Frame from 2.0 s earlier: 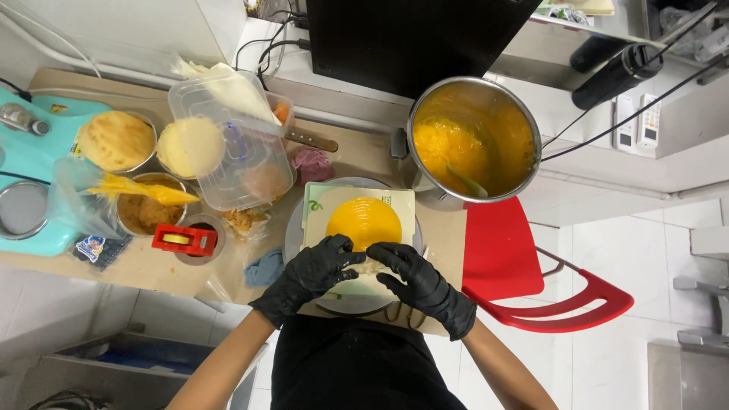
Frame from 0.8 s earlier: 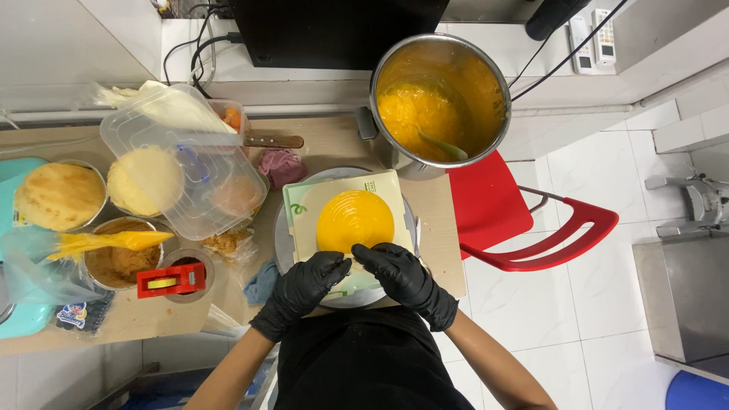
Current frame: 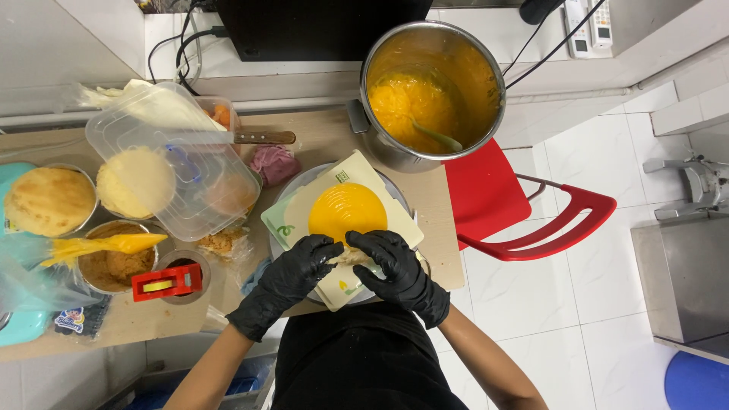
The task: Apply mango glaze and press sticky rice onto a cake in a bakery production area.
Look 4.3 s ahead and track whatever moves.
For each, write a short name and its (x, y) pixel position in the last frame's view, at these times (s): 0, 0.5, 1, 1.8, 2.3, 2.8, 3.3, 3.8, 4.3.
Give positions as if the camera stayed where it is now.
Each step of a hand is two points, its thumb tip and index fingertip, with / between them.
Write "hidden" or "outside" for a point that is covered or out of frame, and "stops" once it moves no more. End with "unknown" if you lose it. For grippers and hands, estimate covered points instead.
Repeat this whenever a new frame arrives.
handful of pale sticky rice: (349, 256) (349, 258) (354, 265) (361, 268) (347, 262) (339, 259) (340, 256) (364, 225) (364, 225)
left hand: (329, 269)/(338, 248) (332, 274)/(340, 254) (331, 272)/(339, 247) (332, 265)/(334, 246) (328, 268)/(334, 246) (313, 264)/(332, 247) (310, 269)/(328, 250) (319, 265)/(324, 243) (325, 266)/(319, 248)
right hand: (356, 270)/(349, 237) (354, 272)/(349, 243) (349, 272)/(347, 239) (345, 268)/(346, 234) (351, 265)/(345, 243) (350, 272)/(343, 256) (361, 283)/(347, 262) (343, 266)/(335, 249) (346, 266)/(335, 247)

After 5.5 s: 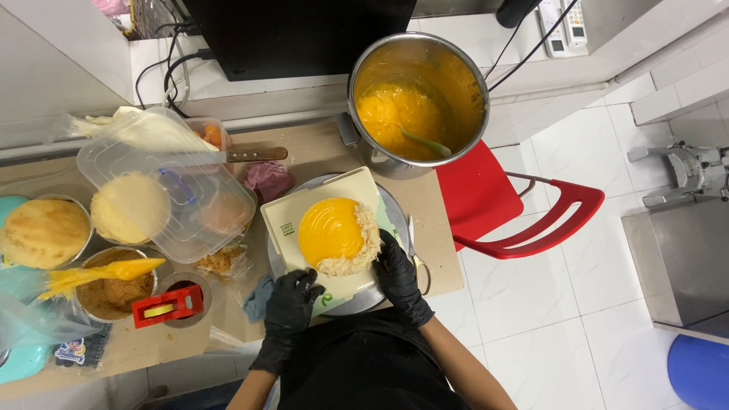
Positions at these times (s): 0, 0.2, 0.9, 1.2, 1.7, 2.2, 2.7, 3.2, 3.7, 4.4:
yellow glazed cake on square board: (336, 233) (336, 234) (328, 234) (329, 233) (331, 232) (328, 235) (331, 242) (329, 243) (331, 246) (333, 250)
left hand: (321, 293)/(312, 274) (321, 292)/(319, 282) (335, 286)/(334, 264) (362, 254)/(351, 246) (365, 251)/(368, 232) (366, 253)/(363, 227) (331, 230)/(330, 199) (320, 212)/(319, 199) (314, 218)/(307, 191) (315, 215)/(312, 201)
right hand: (375, 262)/(380, 232) (388, 256)/(398, 232) (379, 265)/(372, 247) (383, 251)/(392, 229) (377, 234)/(383, 211) (379, 234)/(380, 205) (356, 224)/(352, 194) (342, 207)/(340, 183) (334, 203)/(327, 184) (329, 204)/(320, 185)

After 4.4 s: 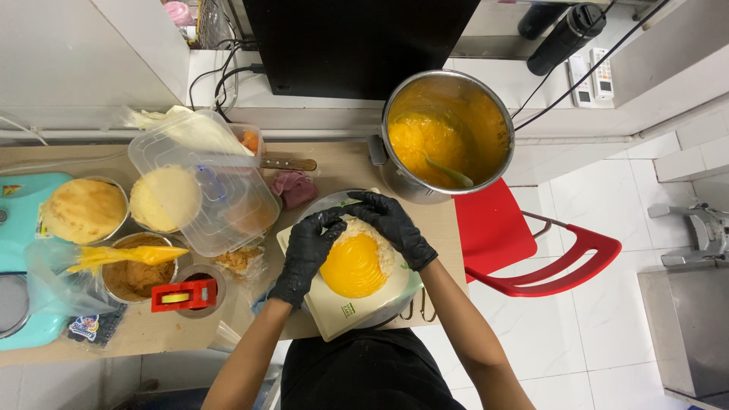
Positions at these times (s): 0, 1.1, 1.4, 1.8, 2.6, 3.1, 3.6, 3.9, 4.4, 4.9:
left hand: (341, 227)/(339, 213) (335, 241)/(336, 219) (326, 248)/(324, 226) (290, 284)/(281, 263) outside outside outside outside outside outside
right hand: (356, 217)/(349, 199) (374, 230)/(370, 210) (383, 231)/(381, 207) (405, 245)/(399, 217) (265, 388)/(223, 379) (275, 371)/(233, 362) (272, 380)/(228, 375) (271, 382)/(227, 379) (272, 382)/(230, 380) outside/(236, 402)

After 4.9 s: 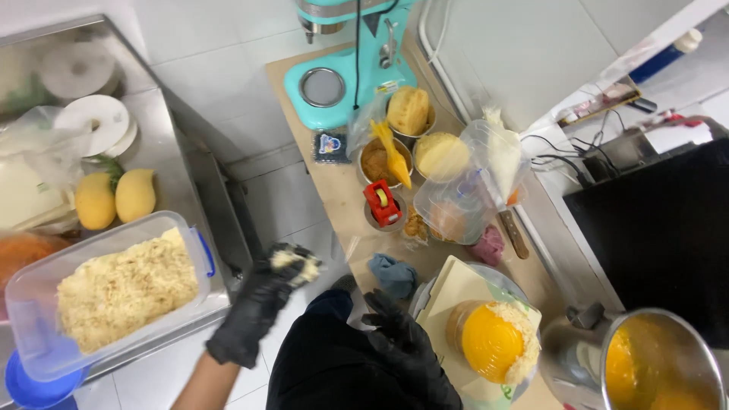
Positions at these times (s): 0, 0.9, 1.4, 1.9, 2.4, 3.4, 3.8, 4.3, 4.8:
handful of pale sticky rice: (296, 265) (575, 408) outside outside outside (588, 404) (571, 394) (583, 391) (583, 393)
left hand: (301, 266)/(302, 253) (506, 392)/(517, 383) (490, 389)/(519, 370) (491, 392)/(521, 378) (492, 389)/(527, 376) (487, 382)/(533, 366) (476, 357)/(520, 358) (491, 364)/(529, 357) (487, 362)/(524, 354)
right hand: (374, 340)/(377, 298) (517, 404)/(535, 384) outside/(526, 391) (528, 408)/(544, 381) (520, 404)/(545, 385) (506, 397)/(532, 378) (499, 396)/(522, 373) (499, 387)/(527, 370) (510, 401)/(532, 375)

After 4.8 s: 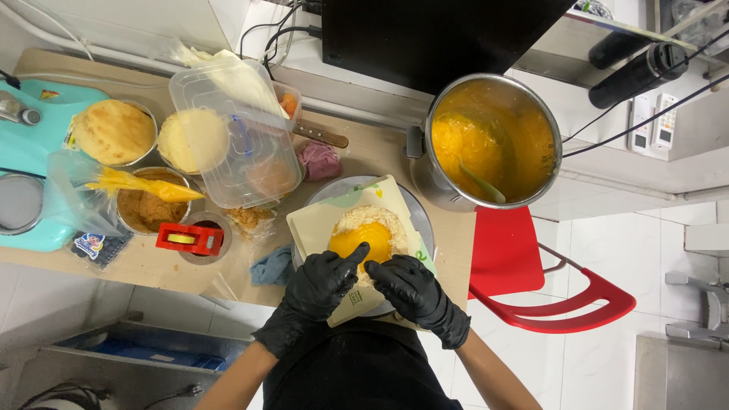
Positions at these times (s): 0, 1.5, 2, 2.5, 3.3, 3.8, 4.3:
yellow glazed cake on square board: (364, 243) (360, 246) (362, 247) (353, 247) (331, 251) stops
round metal cake turntable: (363, 246) (361, 250) (361, 250) (356, 247) (344, 244) stops
left hand: (353, 280)/(362, 248) (367, 299)/(391, 267) (375, 304)/(395, 275) (350, 315)/(360, 283) outside outside outside
right hand: (384, 291)/(370, 264) (396, 278)/(409, 248) (407, 223)/(407, 207) (406, 219)/(411, 199) (455, 128)/(432, 139) (391, 177)/(386, 170) (345, 225)/(338, 206)

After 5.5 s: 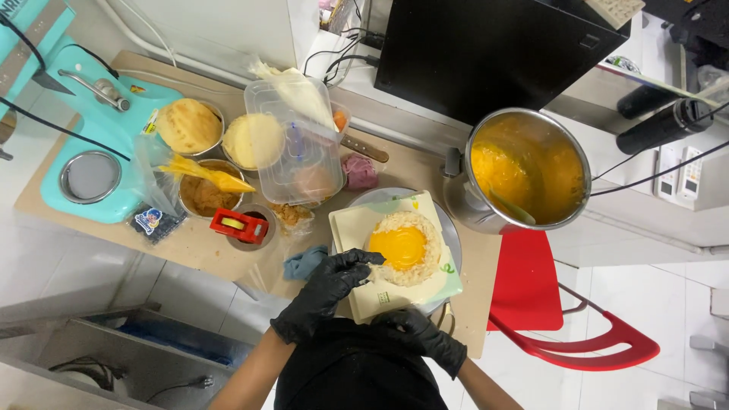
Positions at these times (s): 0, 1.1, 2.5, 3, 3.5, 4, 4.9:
yellow glazed cake on square board: (400, 247) (415, 245) stops
handful of pale sticky rice: (371, 269) (425, 275) (436, 271) (427, 272) (414, 267) (418, 270) (415, 274)
left hand: (368, 271)/(379, 261) (415, 285)/(427, 268) (411, 285)/(429, 261) (405, 282)/(423, 252) (402, 277)/(414, 244) (401, 281)/(412, 252) (401, 275)/(410, 247)
right hand: (383, 332)/(375, 324) (435, 280)/(431, 262) (445, 275)/(447, 253) (438, 282)/(441, 256) (422, 279)/(423, 255) (433, 279)/(436, 257) (440, 295)/(431, 273)

